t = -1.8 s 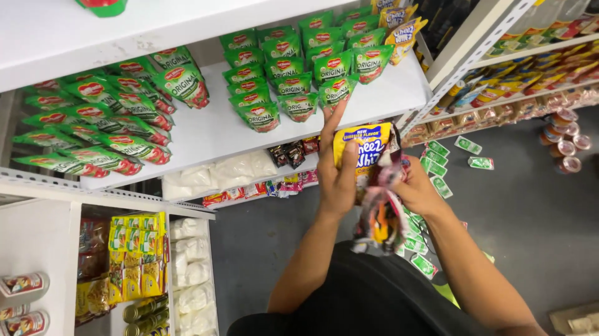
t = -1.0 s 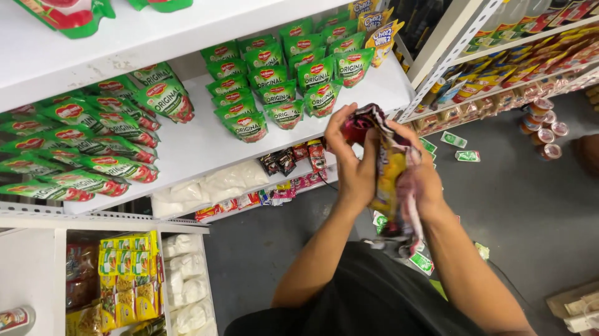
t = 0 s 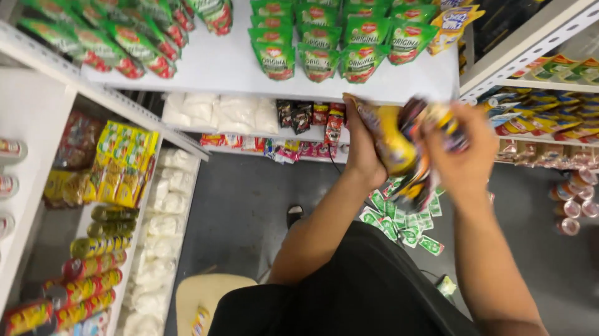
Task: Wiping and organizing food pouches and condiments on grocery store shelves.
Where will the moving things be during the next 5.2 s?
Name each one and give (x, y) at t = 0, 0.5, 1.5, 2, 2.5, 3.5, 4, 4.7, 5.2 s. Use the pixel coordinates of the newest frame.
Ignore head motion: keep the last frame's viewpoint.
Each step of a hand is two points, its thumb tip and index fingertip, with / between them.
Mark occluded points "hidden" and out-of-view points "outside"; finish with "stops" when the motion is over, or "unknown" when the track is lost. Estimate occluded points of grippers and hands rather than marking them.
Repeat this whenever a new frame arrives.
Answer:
yellow Cheez Whiz pouch: (388, 138) (372, 127) (371, 98) (329, 81) (328, 92) (346, 101) (364, 102) (336, 85) (338, 89)
multicolored patterned cloth: (426, 149) (450, 119) (410, 130) (380, 151) (375, 157) (401, 88) (406, 69) (367, 106) (370, 107)
left hand: (345, 101)/(391, 89) (338, 142)/(344, 120) (343, 114)/(351, 95) (297, 100)/(329, 75) (304, 101)/(330, 84) (319, 106)/(343, 94) (340, 104)/(363, 96) (318, 103)/(346, 90) (319, 109)/(348, 90)
right hand: (431, 129)/(450, 106) (471, 94)/(462, 75) (419, 114)/(400, 83) (378, 137)/(356, 109) (370, 150)/(346, 130) (410, 101)/(393, 68) (418, 77)/(401, 29) (369, 138)/(352, 92) (377, 132)/(355, 97)

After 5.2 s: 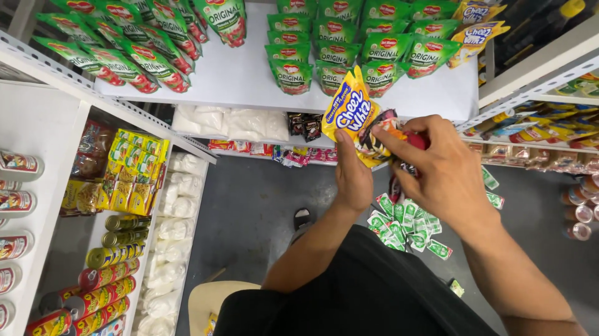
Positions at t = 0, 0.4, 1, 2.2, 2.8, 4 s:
yellow Cheez Whiz pouch: (356, 117) (362, 118) (340, 107) (351, 142) (351, 150) (342, 111)
multicolored patterned cloth: (393, 142) (398, 140) (377, 156) (374, 171) (402, 185) (380, 136)
left hand: (336, 138)/(366, 117) (342, 134)/(366, 112) (317, 117)/(343, 102) (343, 117)/(378, 78) (336, 109)/(351, 83) (330, 119)/(331, 100)
right hand: (400, 166)/(378, 132) (409, 167)/(379, 137) (405, 181)/(368, 157) (361, 196)/(347, 175) (400, 172)/(392, 155) (378, 155)/(363, 126)

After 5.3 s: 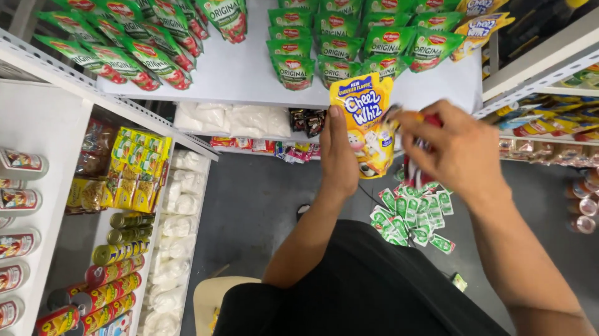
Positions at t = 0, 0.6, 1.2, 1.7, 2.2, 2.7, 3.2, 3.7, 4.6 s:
yellow Cheez Whiz pouch: (365, 123) (345, 110) (373, 122) (368, 123) (365, 120) (362, 113) (374, 118) (378, 133) (385, 140)
multicolored patterned cloth: (416, 145) (411, 168) (401, 127) (432, 106) (422, 123) (398, 146) (396, 165) (443, 114) (430, 106)
left hand: (332, 114)/(350, 104) (315, 119)/(335, 103) (339, 123)/(368, 110) (328, 118)/(350, 105) (327, 114)/(353, 105) (328, 114)/(350, 101) (338, 117)/(359, 101) (343, 123)/(362, 111) (356, 120)/(381, 118)
right hand: (410, 131)/(400, 119) (401, 164)/(388, 141) (397, 136)/(384, 117) (431, 108)/(414, 89) (422, 142)/(401, 118) (403, 162)/(377, 137) (395, 182)/(375, 170) (439, 111)/(426, 89) (424, 103)/(413, 79)

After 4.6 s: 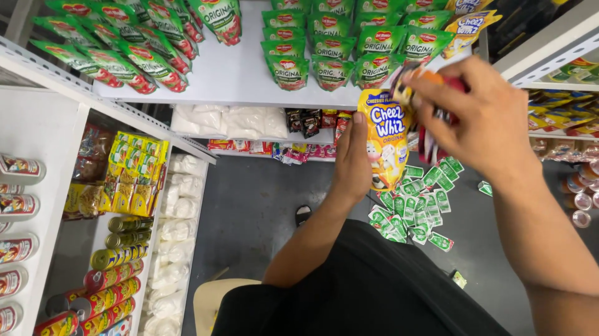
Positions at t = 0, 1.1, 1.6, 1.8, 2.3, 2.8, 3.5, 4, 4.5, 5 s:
yellow Cheez Whiz pouch: (386, 137) (365, 112) (366, 113) (369, 116) (381, 122) (367, 113) (368, 118) (377, 116) (376, 121) (382, 132)
multicolored patterned cloth: (431, 103) (415, 175) (407, 154) (425, 117) (430, 98) (413, 128) (408, 127) (403, 169) (411, 174) (418, 134)
left hand: (357, 118)/(382, 116) (333, 116)/(363, 102) (332, 115)/(361, 99) (330, 111)/(357, 94) (347, 113)/(374, 103) (335, 112)/(357, 96) (333, 110)/(360, 97) (340, 121)/(367, 107) (340, 122)/(366, 106) (344, 120)/(372, 108)
right hand: (425, 99)/(413, 76) (409, 154)/(391, 136) (405, 146)/(385, 131) (422, 109)/(419, 100) (420, 81)/(416, 58) (411, 125)/(395, 105) (403, 141)/(381, 114) (402, 183)/(378, 166) (409, 183)/(386, 171) (420, 102)/(407, 73)

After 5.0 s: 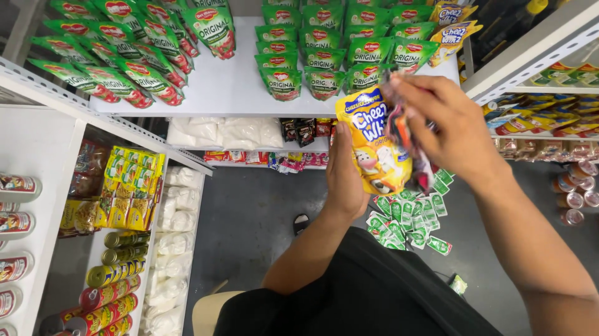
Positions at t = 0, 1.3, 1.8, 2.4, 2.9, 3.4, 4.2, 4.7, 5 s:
yellow Cheez Whiz pouch: (374, 140) (371, 131) (364, 138) (337, 124) (331, 116) (325, 120) (352, 128) (336, 115) (338, 119)
multicolored patterned cloth: (409, 140) (426, 145) (426, 151) (379, 169) (374, 183) (375, 188) (375, 120) (378, 160) (398, 151)
left hand: (337, 130)/(364, 118) (323, 126)/(351, 117) (317, 109)/(354, 117) (303, 121)/(312, 112) (307, 108)/(301, 88) (298, 125)/(294, 107) (339, 123)/(361, 109) (312, 129)/(343, 101) (307, 134)/(334, 100)
right hand: (409, 111)/(395, 83) (427, 88)/(404, 92) (462, 88)/(438, 116) (389, 129)/(386, 131) (367, 154)/(371, 145) (362, 165)/(365, 157) (364, 136)/(353, 112) (368, 147)/(364, 134) (399, 127)/(401, 115)

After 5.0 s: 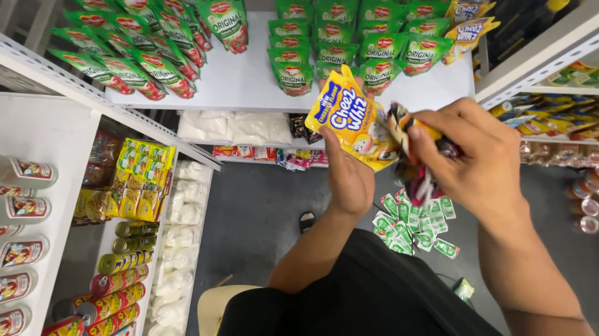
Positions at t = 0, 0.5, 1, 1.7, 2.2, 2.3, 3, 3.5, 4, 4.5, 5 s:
yellow Cheez Whiz pouch: (353, 119) (356, 123) (369, 126) (362, 115) (376, 126) (369, 125) (382, 140) (390, 144) (375, 148) (358, 131) (363, 125)
multicolored patterned cloth: (414, 154) (407, 165) (424, 139) (385, 146) (399, 124) (392, 132) (443, 144) (406, 136) (398, 193) (383, 197) (387, 192)
left hand: (322, 134)/(350, 101) (327, 135)/(348, 97) (337, 135)/(367, 104) (341, 129)/(371, 115) (351, 125)/(384, 101) (345, 126)/(383, 108) (348, 136)/(370, 100) (364, 132)/(401, 118) (343, 121)/(360, 90) (321, 121)/(350, 104) (329, 116)/(326, 108)
right hand: (416, 129)/(418, 118) (401, 156)/(396, 142) (419, 128)/(423, 111) (380, 152)/(374, 141) (394, 119)/(395, 101) (390, 135)/(390, 118) (434, 130)/(440, 124) (399, 132)/(401, 118) (398, 141)/(385, 134) (380, 163)/(378, 136) (378, 160)/(378, 151)

